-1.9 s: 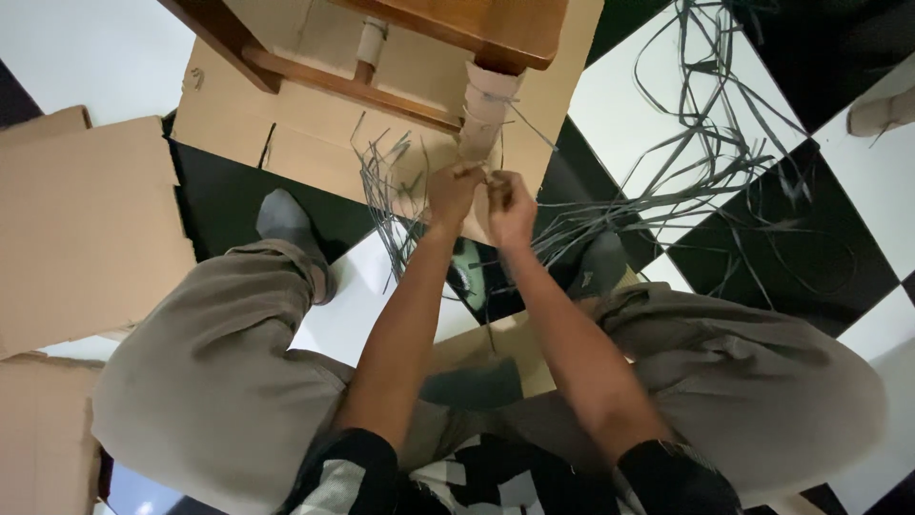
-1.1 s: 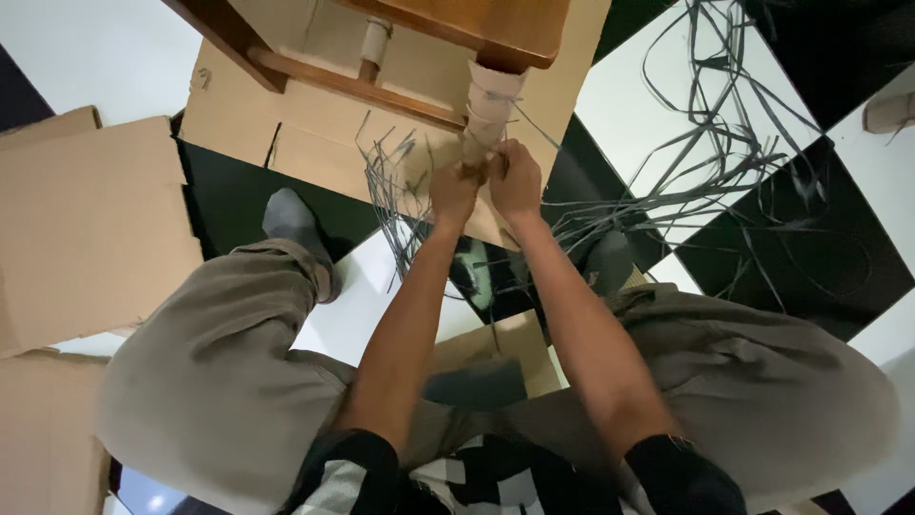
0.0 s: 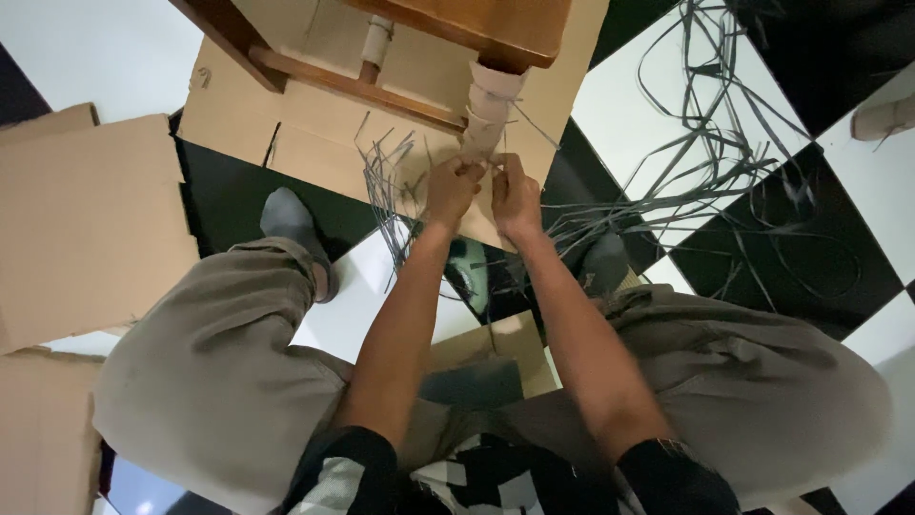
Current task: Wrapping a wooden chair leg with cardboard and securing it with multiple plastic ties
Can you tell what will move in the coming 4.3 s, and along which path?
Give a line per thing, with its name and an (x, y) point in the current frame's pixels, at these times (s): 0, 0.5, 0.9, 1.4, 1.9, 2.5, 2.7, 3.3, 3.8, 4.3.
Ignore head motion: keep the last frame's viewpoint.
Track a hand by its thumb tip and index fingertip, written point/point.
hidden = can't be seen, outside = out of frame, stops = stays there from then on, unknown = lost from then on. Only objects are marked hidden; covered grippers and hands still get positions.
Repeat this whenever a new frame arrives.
right hand: (500, 174)/(495, 161) (504, 176)/(498, 171) (502, 167)/(502, 153) (495, 168)/(492, 162) (496, 165)/(495, 160) (497, 157)/(498, 156) (499, 158)/(498, 153) (499, 164)/(495, 157) (518, 146)/(520, 148) (518, 145)/(528, 136)

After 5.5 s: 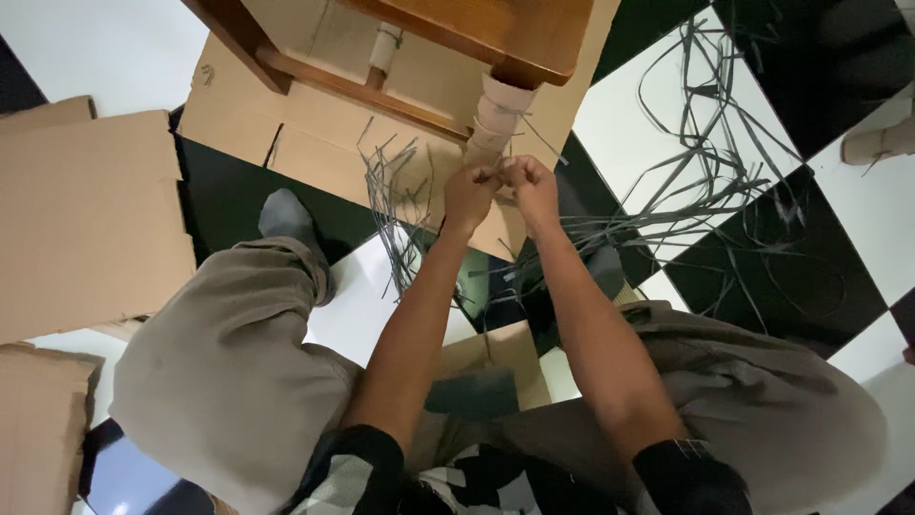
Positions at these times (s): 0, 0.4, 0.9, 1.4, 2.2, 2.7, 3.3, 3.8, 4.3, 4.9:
left hand: (500, 181)/(501, 179) (489, 183)/(494, 175) (488, 177)/(499, 169) (494, 167)/(496, 166) (496, 164)/(495, 172) (494, 165)/(493, 166) (491, 167)/(494, 163) (495, 161)/(491, 162) stops
right hand: (510, 161)/(505, 176) (508, 160)/(508, 166) (505, 165)/(503, 161) (509, 160)/(507, 160) (513, 161)/(514, 163) (507, 163)/(507, 157) (509, 162)/(507, 160) (509, 162)/(507, 162) (515, 169)/(511, 173) (517, 170)/(509, 180)

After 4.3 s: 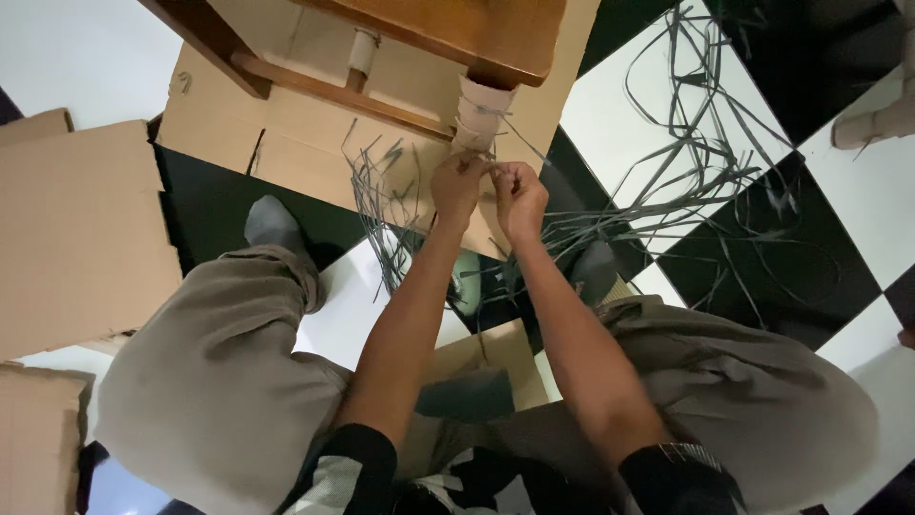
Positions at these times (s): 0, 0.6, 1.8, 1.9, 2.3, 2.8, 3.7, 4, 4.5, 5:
left hand: (482, 163)/(482, 164) (487, 163)/(484, 161) (490, 159)/(489, 167) (490, 160)/(487, 169) (489, 167)/(484, 167) (476, 189)/(477, 190) (440, 227)/(438, 221) (405, 240)/(409, 236) (417, 252)/(408, 254) (434, 227)/(426, 225)
right hand: (504, 170)/(500, 175) (506, 172)/(498, 182) (491, 179)/(490, 182) (490, 182)/(488, 183) (490, 186)/(489, 185) (488, 200)/(488, 202) (489, 240)/(491, 245) (478, 254)/(482, 256) (473, 256)/(477, 256) (471, 251)/(477, 248)

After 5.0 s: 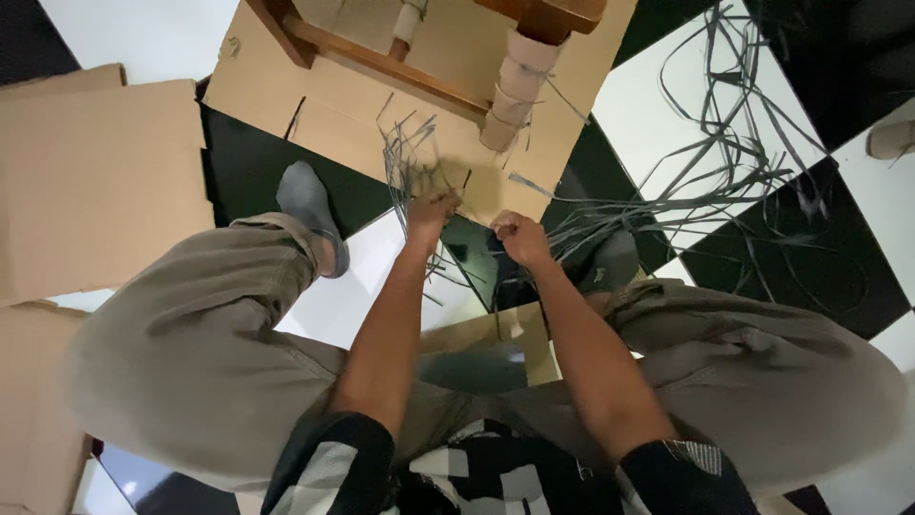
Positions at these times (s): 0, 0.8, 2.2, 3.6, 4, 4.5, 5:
thin grey plastic tie: (442, 177) (487, 180) (520, 183) (502, 141) (502, 141) (506, 157) (497, 151)
left hand: (460, 197)/(451, 195) (460, 167)/(458, 172) (477, 170)/(477, 167) (480, 136)/(483, 122) (484, 126)/(474, 133) (472, 144)/(465, 158) (488, 161)/(484, 166)
right hand: (495, 225)/(499, 224) (512, 193)/(512, 202) (575, 198)/(571, 204) (538, 117)/(539, 131) (534, 123)/(539, 139) (529, 153)/(522, 156) (518, 174)/(514, 173)

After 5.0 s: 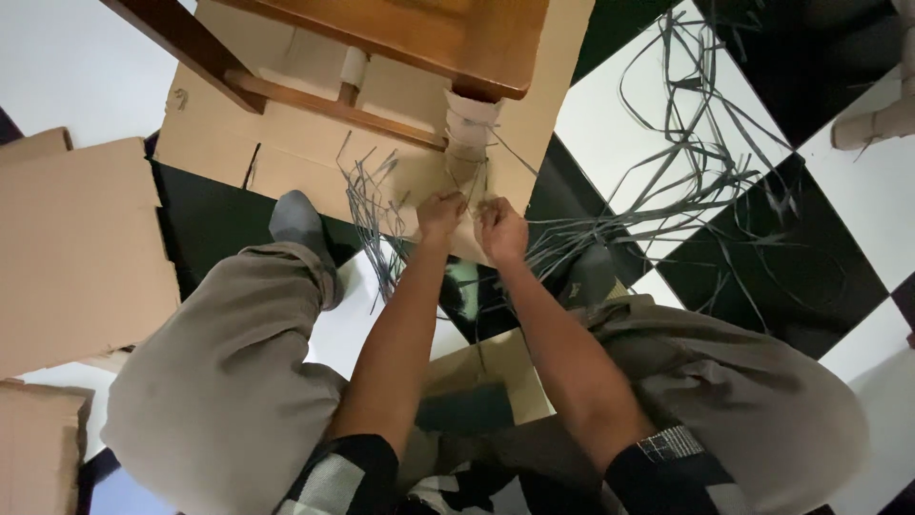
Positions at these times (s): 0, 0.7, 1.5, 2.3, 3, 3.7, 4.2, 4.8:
left hand: (462, 198)/(459, 202) (475, 216)/(472, 213) (483, 208)/(478, 211) (472, 212)/(476, 223) (467, 205)/(467, 215) (465, 206)/(462, 212) (466, 208)/(470, 204) (474, 215)/(468, 208)
right hand: (491, 212)/(486, 211) (476, 217)/(474, 215) (478, 226)/(480, 237) (481, 198)/(481, 199) (476, 205)/(478, 205) (479, 207)/(480, 208) (484, 199)/(488, 206) (486, 206)/(487, 206)

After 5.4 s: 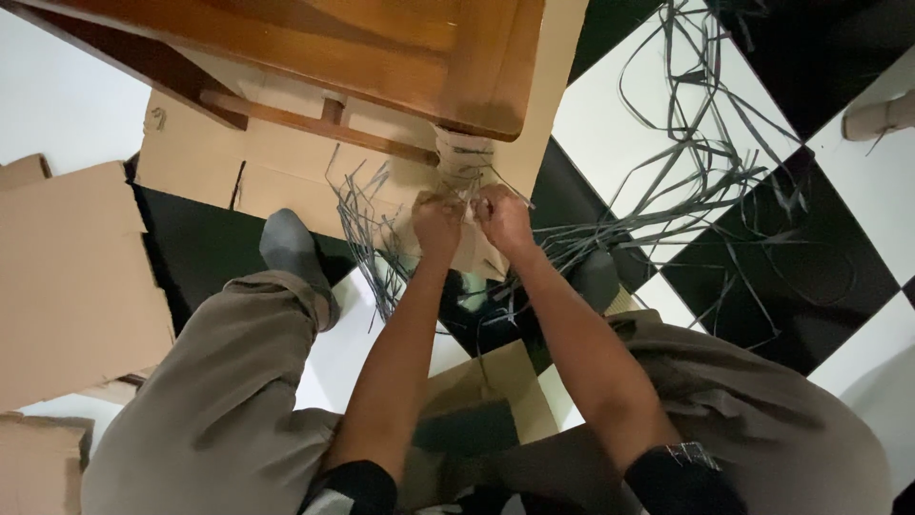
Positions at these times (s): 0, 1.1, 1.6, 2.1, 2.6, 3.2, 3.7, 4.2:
left hand: (459, 198)/(452, 210) (463, 208)/(465, 212) (447, 199)/(449, 197) (463, 212)/(462, 207) (474, 216)/(471, 207) (474, 217)/(471, 220) (464, 216)/(473, 219) (467, 212)/(467, 233)
right hand: (481, 198)/(479, 194) (483, 193)/(485, 188) (483, 193)/(486, 182) (487, 196)/(492, 185) (485, 213)/(478, 218) (487, 208)/(482, 210) stops

